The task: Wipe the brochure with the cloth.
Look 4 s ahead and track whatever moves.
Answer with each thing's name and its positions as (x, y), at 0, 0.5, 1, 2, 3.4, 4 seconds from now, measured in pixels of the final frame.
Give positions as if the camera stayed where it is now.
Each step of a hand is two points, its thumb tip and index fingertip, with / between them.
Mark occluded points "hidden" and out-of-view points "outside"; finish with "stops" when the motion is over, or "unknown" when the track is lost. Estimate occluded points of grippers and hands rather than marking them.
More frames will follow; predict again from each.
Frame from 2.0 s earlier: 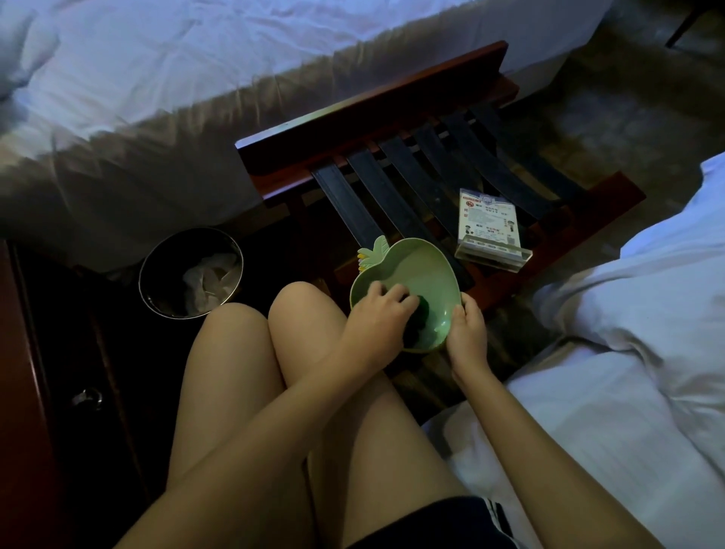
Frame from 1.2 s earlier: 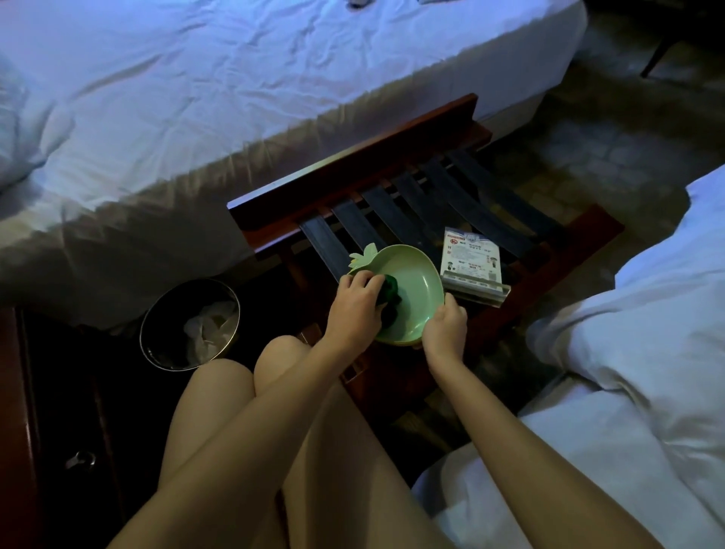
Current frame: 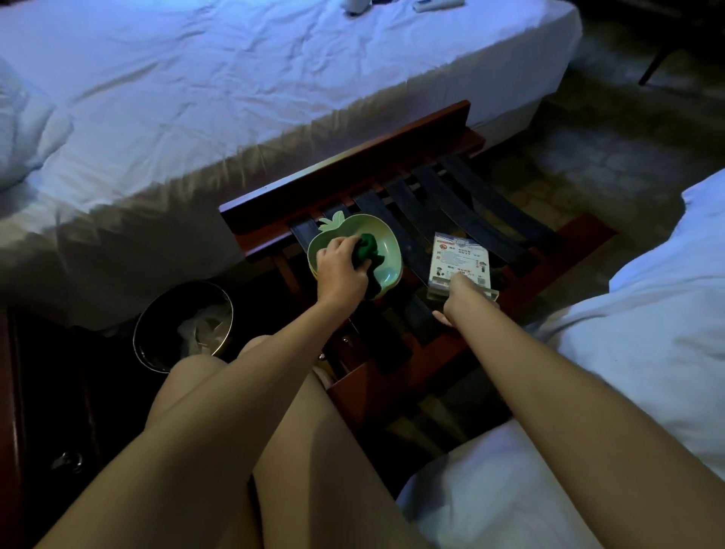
dark green cloth: (366, 256) (367, 256) (380, 316) (387, 357) (353, 330) (377, 361)
brochure in clear acrylic stand: (460, 268) (450, 292) (406, 368) (394, 362) (391, 354) (385, 353)
left hand: (365, 260)/(356, 234) (366, 254)/(353, 234) (370, 334)/(371, 299) (400, 385)/(414, 356) (368, 343)/(370, 319) (397, 387)/(416, 363)
right hand: (445, 276)/(462, 291) (467, 311)/(477, 315) (439, 365)/(443, 359) (451, 362)/(448, 355) (439, 340)/(446, 332) (442, 341)/(446, 331)

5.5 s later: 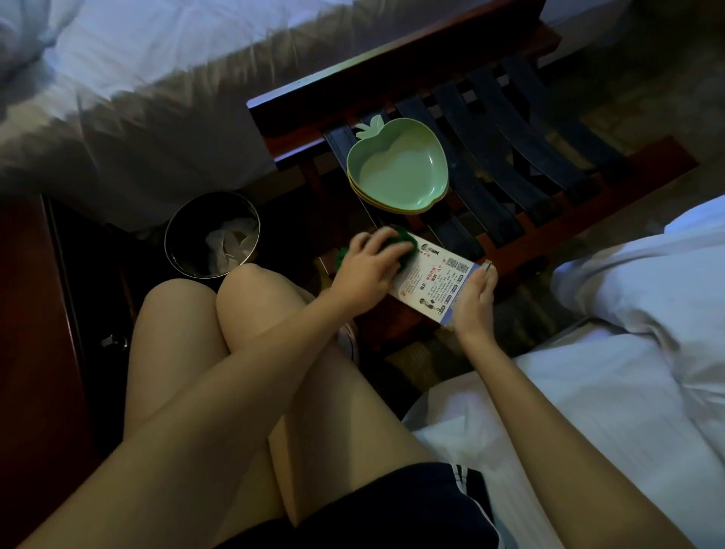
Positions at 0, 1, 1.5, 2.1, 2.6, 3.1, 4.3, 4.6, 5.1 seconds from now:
dark green cloth: (385, 245) (409, 275) (381, 269) (370, 297) (352, 299) (369, 299) (426, 266) (404, 240) (446, 272)
brochure in clear acrylic stand: (423, 276) (418, 275) (426, 284) (385, 283) (376, 274) (394, 274) (415, 280) (425, 282) (413, 277)
left hand: (396, 261)/(407, 241) (431, 300)/(446, 275) (405, 272)/(407, 248) (345, 240)/(378, 265) (349, 259)/(350, 259) (370, 261)/(365, 258) (437, 286)/(432, 264) (412, 257)/(405, 226) (444, 296)/(451, 270)
right hand: (478, 266)/(482, 256) (479, 265)/(481, 258) (458, 275)/(473, 265) (401, 313)/(401, 268) (427, 309)/(436, 255) (441, 273)/(421, 281) (470, 274)/(474, 269) (467, 274)/(473, 268) (469, 270)/(474, 262)

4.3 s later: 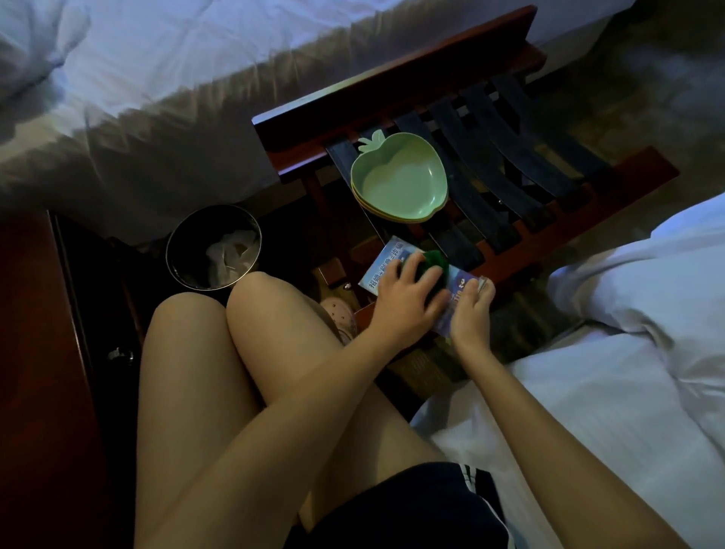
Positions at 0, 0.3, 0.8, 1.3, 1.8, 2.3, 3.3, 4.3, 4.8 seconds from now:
dark green cloth: (429, 273) (407, 248) (449, 278) (405, 257) (394, 242) (425, 278) (420, 253) (439, 290) (398, 271)
left hand: (441, 291)/(435, 270) (416, 264)/(408, 234) (448, 301)/(453, 276) (425, 279)/(417, 253) (408, 261)/(398, 231) (416, 301)/(427, 274) (428, 277)/(426, 246) (430, 328)/(441, 288) (410, 292)/(397, 260)

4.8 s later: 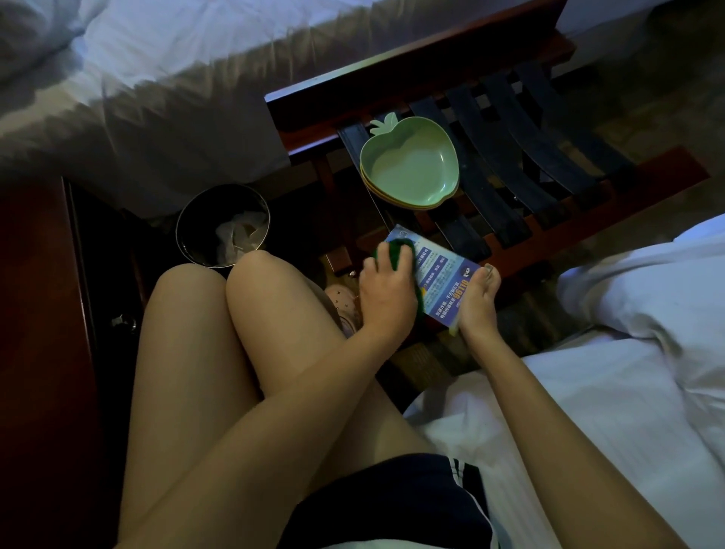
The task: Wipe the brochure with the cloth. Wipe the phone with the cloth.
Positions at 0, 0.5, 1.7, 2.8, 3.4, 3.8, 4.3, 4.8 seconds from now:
dark green cloth: (401, 259) (421, 243) (432, 269) (404, 269) (406, 262) (331, 234) (69, 342) outside
brochure in clear acrylic stand: (428, 277) (440, 274) (432, 269) (446, 242) (448, 244) (446, 242) (446, 242) hidden
left hand: (412, 281)/(401, 248) (426, 254)/(427, 228) (434, 284)/(438, 253) (396, 253)/(391, 236) (390, 240)/(396, 233) (302, 216)/(323, 206) outside/(56, 304) outside
right hand: (480, 266)/(482, 262) (486, 269)/(491, 265) (484, 270)/(491, 265) (494, 213)/(490, 215) (469, 215)/(483, 196) (353, 201)/(346, 195) (61, 296)/(59, 308) outside

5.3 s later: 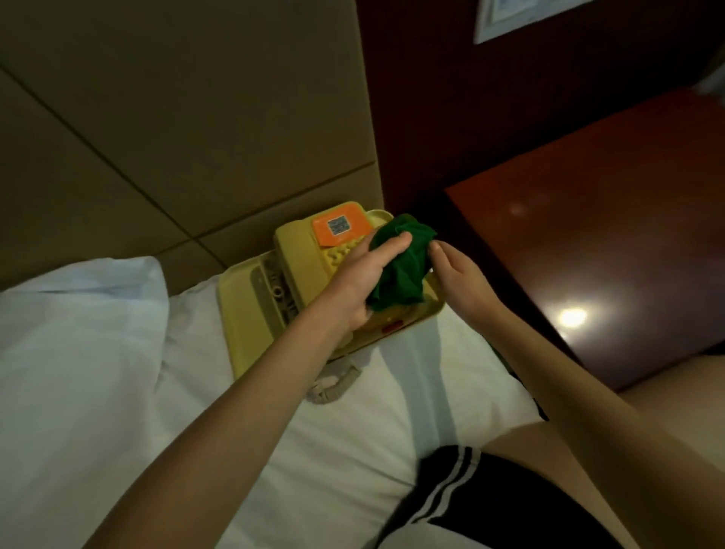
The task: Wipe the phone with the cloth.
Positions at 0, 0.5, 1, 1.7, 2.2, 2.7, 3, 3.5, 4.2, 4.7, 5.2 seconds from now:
dark green cloth: (401, 261) (312, 258) (353, 265) (380, 279) (384, 218) (380, 314) (376, 224) (384, 327) (387, 302) (380, 218) (383, 299)
pale yellow tray: (326, 300) (331, 298) (356, 298) (372, 298) stops
yellow corded telephone: (338, 274) (350, 280) (379, 286) (393, 286) stops
left hand: (411, 234)/(412, 226) (328, 264)/(312, 235) (371, 273)/(361, 251) (395, 293)/(391, 272) (391, 213)/(386, 195) (393, 333)/(392, 307) (382, 224)/(374, 201) (401, 350)/(402, 321) (396, 321)/(396, 293) (385, 215)/(383, 195) (396, 320)/(399, 292)
right hand: (430, 239)/(412, 243) (433, 284)/(420, 271) (463, 322)/(454, 300) (457, 323)/(461, 296) (468, 340)/(451, 301) (459, 337)/(452, 297) (464, 337)/(458, 292) (474, 338)/(466, 295) (473, 338)/(467, 297) (470, 334)/(468, 290) (469, 331)/(468, 295)

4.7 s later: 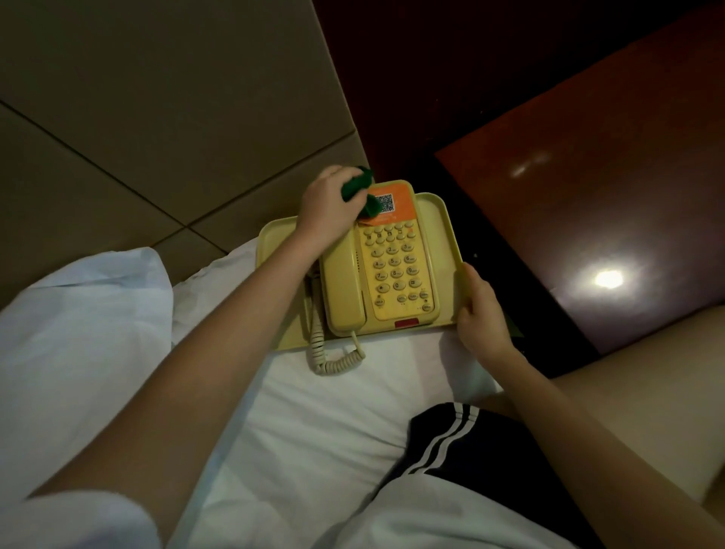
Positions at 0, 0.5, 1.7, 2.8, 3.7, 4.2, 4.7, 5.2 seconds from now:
dark green cloth: (360, 190) (364, 272) (405, 205) (439, 299) (424, 294) (421, 208) (391, 284) (300, 275)
left hand: (364, 187)/(361, 166) (378, 292)/(380, 264) (404, 221)/(407, 189) (429, 326)/(447, 298) (413, 314)/(431, 293) (415, 225)/(429, 193) (395, 265)/(402, 239) (293, 256)/(287, 243)
right hand: (459, 301)/(456, 257) (460, 298)/(458, 262) (461, 294)/(455, 262) (456, 297)/(454, 265) (458, 304)/(457, 265) (461, 305)/(457, 267) (454, 272)/(466, 249) (426, 258)/(463, 234)

